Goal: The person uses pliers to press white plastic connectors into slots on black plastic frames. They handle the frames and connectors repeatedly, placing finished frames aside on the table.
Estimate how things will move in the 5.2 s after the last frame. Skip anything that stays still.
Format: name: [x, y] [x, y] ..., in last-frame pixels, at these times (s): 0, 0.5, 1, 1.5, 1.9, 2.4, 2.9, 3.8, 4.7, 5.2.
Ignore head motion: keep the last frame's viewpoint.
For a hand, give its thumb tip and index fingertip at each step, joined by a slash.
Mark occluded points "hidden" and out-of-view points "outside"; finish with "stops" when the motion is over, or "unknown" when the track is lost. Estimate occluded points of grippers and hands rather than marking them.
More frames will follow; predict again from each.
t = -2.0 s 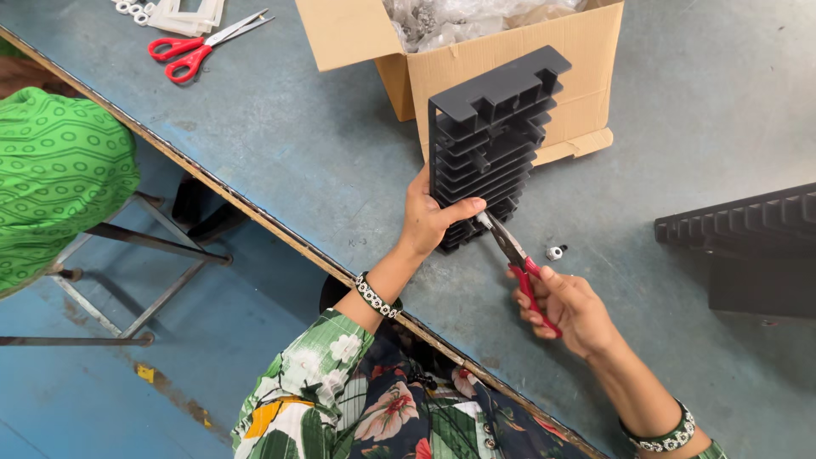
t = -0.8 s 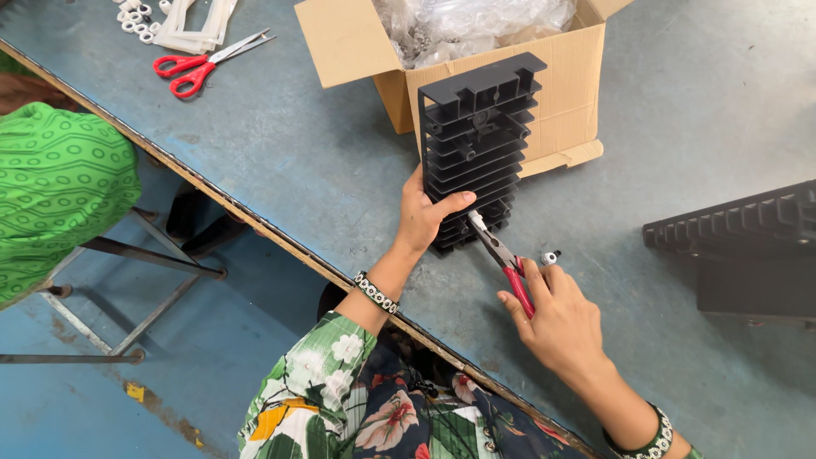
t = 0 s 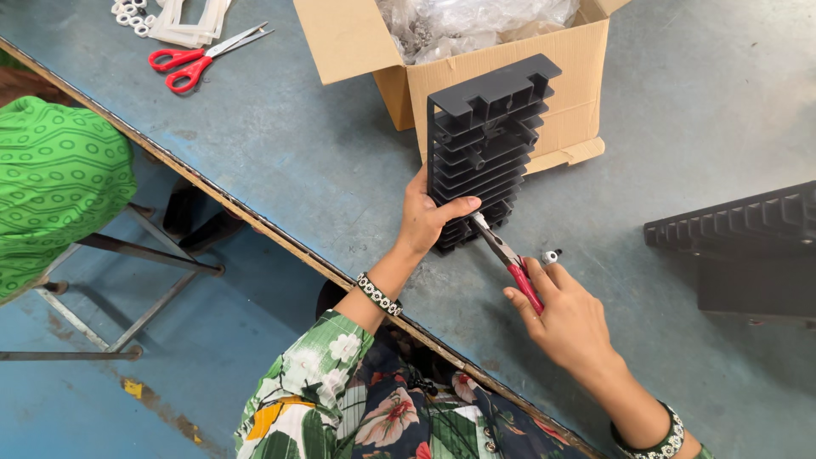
red-handled pliers: [513, 264] [514, 264] [513, 268] [513, 271] [511, 266] [507, 269] [524, 284] [531, 292] [521, 318] [520, 318]
black ribbed plastic frame: [485, 156] [487, 156] [488, 158] [494, 160] [487, 157] [490, 158] [467, 151] [468, 157] [477, 160] [477, 160]
white plastic connector: [478, 221] [480, 220] [478, 223] [484, 225] [481, 222] [481, 224] [499, 234] [513, 239] [492, 254] [489, 253]
left hand: [474, 200]/[465, 162] [476, 202]/[468, 165] [475, 206]/[470, 168] [478, 211]/[471, 169] [476, 205]/[467, 162] [478, 204]/[467, 161] [463, 182]/[455, 150] [430, 170]/[399, 147] [483, 250]/[492, 233] [485, 253]/[491, 239]
right hand: [508, 293]/[528, 259] [521, 284]/[516, 269] [541, 269]/[500, 277] [546, 270]/[495, 283] [556, 267]/[496, 280] [536, 314]/[489, 294] [544, 337]/[529, 322] [547, 351]/[539, 336] [542, 376]/[503, 348] [533, 365]/[507, 343]

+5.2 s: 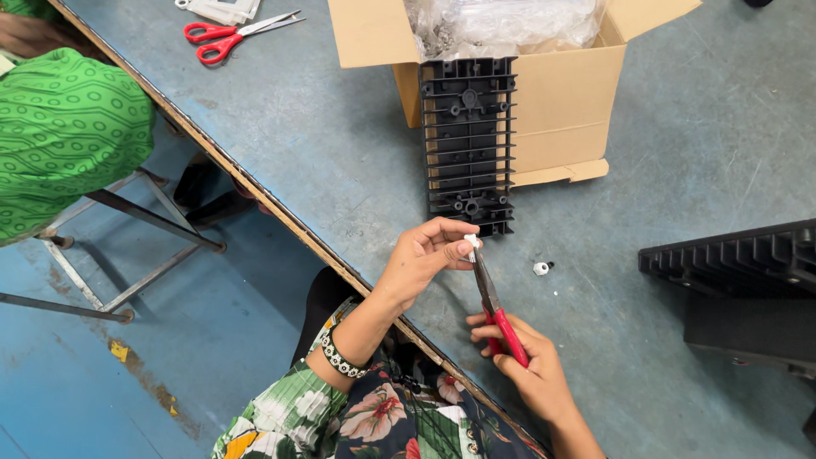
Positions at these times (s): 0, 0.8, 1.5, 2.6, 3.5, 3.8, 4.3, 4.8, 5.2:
red-handled pliers: [495, 314] [501, 313] [519, 295] [528, 291] [524, 291] [521, 302] [505, 291] stops
black ribbed plastic frame: [468, 148] [468, 148] [468, 148] [465, 156] [461, 163] [485, 164] [503, 162] stops
white plastic connector: [472, 245] [474, 249] [498, 233] [515, 225] [509, 231] [507, 240] [484, 234] stops
left hand: [466, 243]/[475, 231] [469, 247]/[478, 234] [415, 150]/[422, 149] [451, 154]/[450, 141] [464, 195]/[456, 146] [484, 206]/[478, 155] [488, 215]/[480, 152] [484, 214]/[481, 153] [482, 202]/[481, 160]
right hand: [500, 361]/[478, 336] [493, 345]/[491, 354] [523, 323]/[526, 293] [535, 318]/[529, 289] [524, 307]/[519, 281] [519, 331]/[531, 302] [496, 314]/[517, 288] [497, 309]/[513, 285] [509, 307]/[507, 287]

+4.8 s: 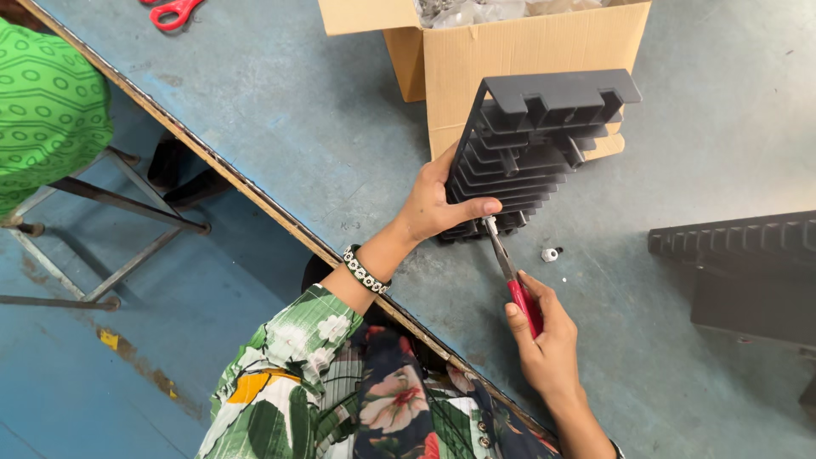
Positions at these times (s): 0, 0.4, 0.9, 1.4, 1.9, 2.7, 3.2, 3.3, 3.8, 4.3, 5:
black ribbed plastic frame: [525, 159] [525, 158] [521, 157] [518, 158] [519, 153] [520, 148] [510, 143] [513, 144] [501, 152] [505, 153] [510, 155]
left hand: [497, 207]/[491, 137] [494, 194]/[491, 145] [492, 191]/[489, 145] [491, 191]/[486, 144] [490, 188]/[485, 146] [490, 187]/[486, 141] [481, 186]/[474, 150] [478, 192]/[474, 156] [475, 195]/[468, 159] [479, 184]/[475, 148] [480, 186]/[478, 151]
right hand: [510, 305]/[524, 277] [521, 302]/[517, 278] [548, 288]/[500, 287] [522, 299]/[495, 287] [506, 301]/[529, 265] [518, 294]/[520, 274] [542, 284]/[514, 280] [543, 285]/[511, 282] [540, 286]/[496, 282] [523, 322]/[484, 293] [510, 312]/[516, 297]

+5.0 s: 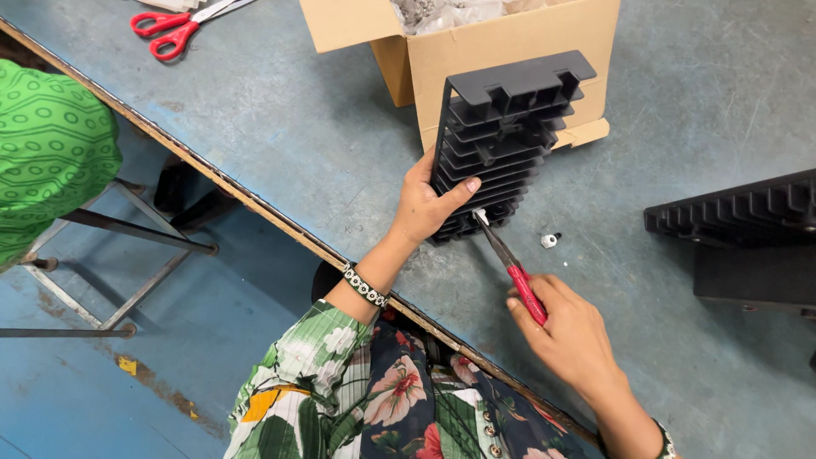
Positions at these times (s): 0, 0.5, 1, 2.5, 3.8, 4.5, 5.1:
red-handled pliers: [511, 264] [510, 262] [503, 263] [523, 273] [514, 282] [575, 269] [578, 264]
black ribbed plastic frame: [501, 149] [510, 158] [506, 149] [496, 143] [457, 128] stops
white plastic connector: [479, 217] [479, 218] [482, 214] [496, 210] [479, 221] [473, 231] [512, 267]
left hand: [475, 182]/[470, 148] [478, 192]/[475, 147] [478, 187]/[472, 147] [473, 173]/[470, 142] [474, 240]/[484, 224] [480, 238]/[484, 218] [519, 282]/[514, 261]
right hand: [513, 304]/[518, 289] [534, 283]/[507, 270] [539, 275]/[484, 268] [519, 299]/[520, 298] [519, 287]/[493, 264] [587, 295]/[568, 289] [569, 292]/[549, 292]

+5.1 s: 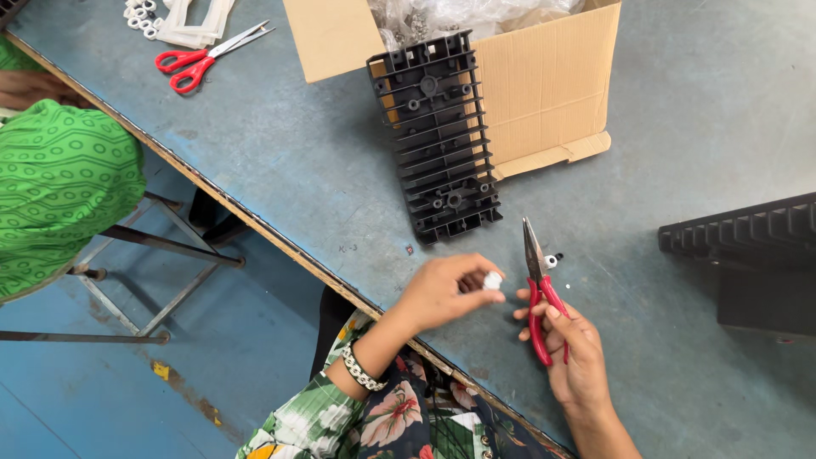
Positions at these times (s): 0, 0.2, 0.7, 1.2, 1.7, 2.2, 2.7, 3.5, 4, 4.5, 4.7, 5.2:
red-handled pliers: [538, 279] [532, 278] [519, 286] [474, 307] [439, 330] [560, 397] stops
white plastic connector: [492, 282] [499, 291] [499, 292] [493, 290] [491, 291] [463, 275] [310, 202] hidden hidden hidden hidden hidden
left hand: [498, 297]/[495, 276] [506, 306]/[500, 283] [503, 308]/[501, 286] [499, 305]/[491, 285] [496, 307]/[490, 285] [467, 284]/[476, 280] [323, 199]/[329, 198] outside outside outside outside outside
right hand: [553, 310]/[534, 309] [549, 310]/[529, 308] [529, 323]/[525, 306] [505, 332]/[513, 306] [505, 330]/[507, 318] [493, 332]/[497, 307] [492, 276]/[494, 258] [434, 157]/[436, 151] [423, 159]/[426, 156] [417, 171]/[420, 168] [419, 180]/[421, 178] [466, 262]/[468, 258]

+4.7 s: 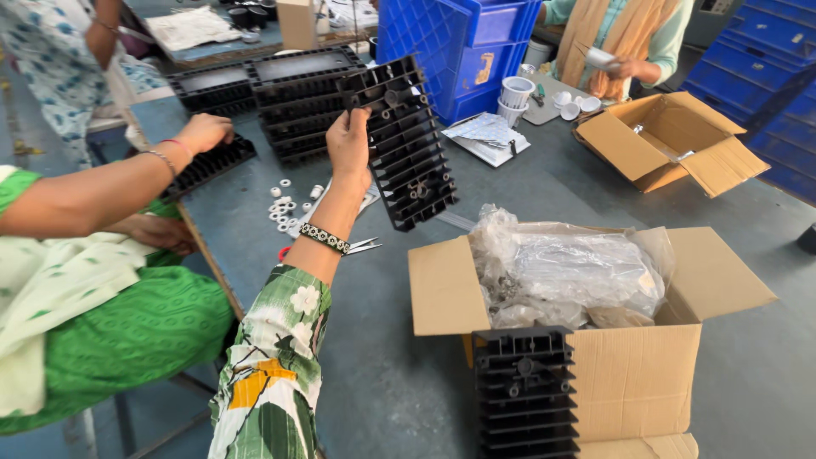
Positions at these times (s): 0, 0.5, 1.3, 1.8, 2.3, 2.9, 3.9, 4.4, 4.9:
black ribbed plastic frame: [525, 408] [525, 408] [522, 418] [612, 433] [662, 455] outside stops
black ribbed plastic frame: [400, 144] [362, 206] outside outside [519, 432] outside stops
left hand: [365, 102]/[375, 104] [295, 163]/[311, 163] [290, 416]/[302, 436] [372, 406]/[385, 403] [481, 356]/[478, 360] outside outside outside outside
right hand: [468, 389]/[470, 385] outside outside/[583, 430] outside/[661, 447] outside outside outside outside outside

